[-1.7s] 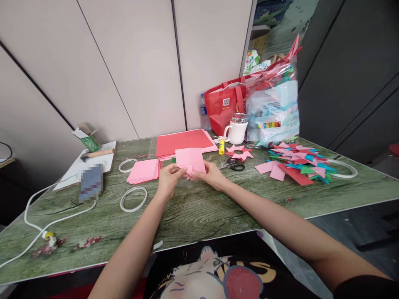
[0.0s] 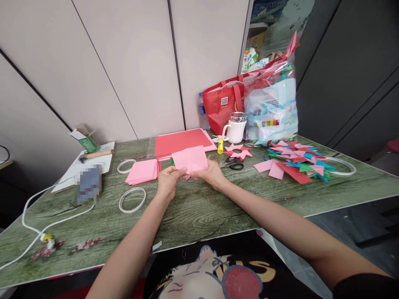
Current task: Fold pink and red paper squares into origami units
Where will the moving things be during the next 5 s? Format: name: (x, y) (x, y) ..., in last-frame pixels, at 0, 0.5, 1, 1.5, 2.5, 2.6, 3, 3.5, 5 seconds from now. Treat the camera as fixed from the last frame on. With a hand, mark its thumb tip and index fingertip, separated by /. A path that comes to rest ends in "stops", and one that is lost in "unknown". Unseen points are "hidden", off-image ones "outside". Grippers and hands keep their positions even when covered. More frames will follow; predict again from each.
pink origami paper square: (190, 159) (190, 159) (190, 159) (191, 161) (193, 163) (194, 164) (193, 165) (187, 164) (198, 162)
left hand: (188, 169)/(182, 172) (188, 169)/(181, 172) (188, 170)/(183, 167) (189, 170)/(183, 169) (189, 170)/(183, 170) (189, 171)/(183, 170) (189, 170)/(183, 169) (185, 170)/(180, 169) (188, 168)/(184, 160)
right hand: (191, 174)/(193, 164) (190, 174)/(192, 165) (191, 175)/(192, 165) (191, 173)/(192, 164) (191, 177)/(191, 163) (190, 176)/(192, 163) (192, 176)/(193, 162) (192, 182)/(189, 165) (196, 166)/(197, 160)

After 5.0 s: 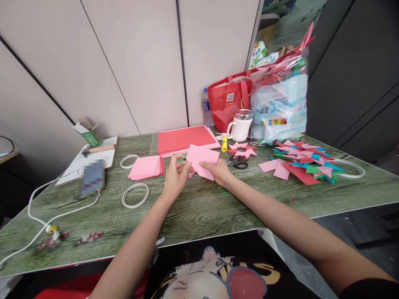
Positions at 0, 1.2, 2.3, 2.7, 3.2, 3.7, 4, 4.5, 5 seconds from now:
pink origami paper square: (202, 159) (191, 156) (196, 152) (196, 152) (196, 152) (196, 153) (195, 153) (191, 151) (190, 151)
right hand: (199, 163)/(201, 157) (194, 174)/(192, 168) (195, 168)/(195, 164) (196, 167)/(195, 165) (196, 166)/(196, 164) (196, 166)/(196, 165) (196, 168)/(196, 164) (201, 161)/(201, 158) (201, 160)/(203, 157)

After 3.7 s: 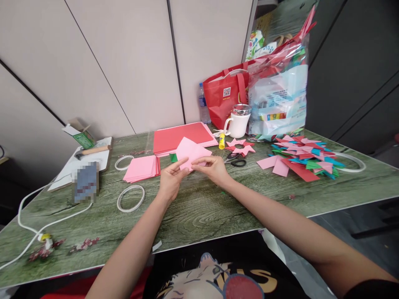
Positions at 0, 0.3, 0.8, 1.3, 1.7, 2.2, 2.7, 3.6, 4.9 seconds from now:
pink origami paper square: (191, 154) (191, 153) (186, 151) (185, 151) (187, 151) (188, 151) (190, 152) (186, 153) (187, 163)
left hand: (192, 170)/(188, 158) (191, 170)/(188, 159) (189, 167)/(186, 159) (188, 167)/(185, 158) (190, 167)/(188, 159) (191, 169)/(189, 159) (193, 170)/(191, 161) (189, 167)/(188, 161) (182, 163)/(179, 155)
right hand: (192, 167)/(192, 165) (192, 169)/(192, 165) (197, 162)/(197, 158) (197, 161)/(199, 157) (194, 165)/(192, 162) (194, 165)/(193, 162) (193, 169)/(194, 163) (201, 159)/(201, 157) (195, 165)/(191, 164)

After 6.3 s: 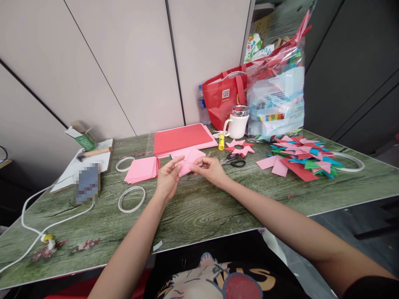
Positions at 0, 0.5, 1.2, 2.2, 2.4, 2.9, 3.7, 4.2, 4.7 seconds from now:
left hand: (185, 166)/(183, 157) (191, 170)/(187, 157) (186, 165)/(186, 157) (190, 170)/(189, 162) (190, 170)/(190, 162) (191, 171)/(190, 162) (188, 170)/(187, 161) stops
right hand: (191, 170)/(193, 168) (193, 166)/(196, 164) (192, 169)/(192, 164) (193, 168)/(193, 164) (193, 167)/(193, 164) (192, 169)/(194, 165) (194, 167)/(194, 162) (200, 165)/(196, 162) (197, 167)/(192, 162)

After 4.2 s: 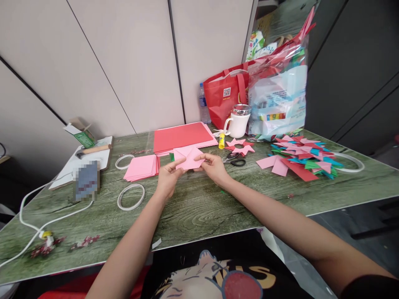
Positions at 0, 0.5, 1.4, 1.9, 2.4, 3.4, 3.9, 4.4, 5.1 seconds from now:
left hand: (187, 169)/(186, 159) (185, 166)/(185, 158) (181, 163)/(180, 156) (185, 167)/(182, 153) (185, 167)/(183, 154) (189, 168)/(185, 154) stops
right hand: (200, 164)/(196, 160) (197, 165)/(192, 160) (191, 176)/(187, 167) (189, 179)/(190, 172) (190, 173)/(192, 171) (191, 169)/(193, 164) (192, 166)/(194, 162) (193, 164)/(195, 162) (194, 163)/(192, 159)

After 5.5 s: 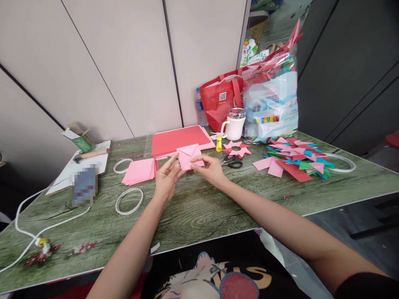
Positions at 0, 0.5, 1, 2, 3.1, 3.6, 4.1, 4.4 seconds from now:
left hand: (181, 165)/(179, 153) (186, 167)/(185, 171) (187, 168)/(186, 173) (190, 170)/(186, 169) (183, 166)/(180, 172) (185, 167)/(183, 172) (184, 169)/(181, 172) (183, 167)/(182, 169)
right hand: (192, 167)/(192, 163) (191, 169)/(191, 164) (192, 168)/(191, 164) (193, 166)/(187, 162) (193, 170)/(185, 167) (189, 172)/(188, 170) stops

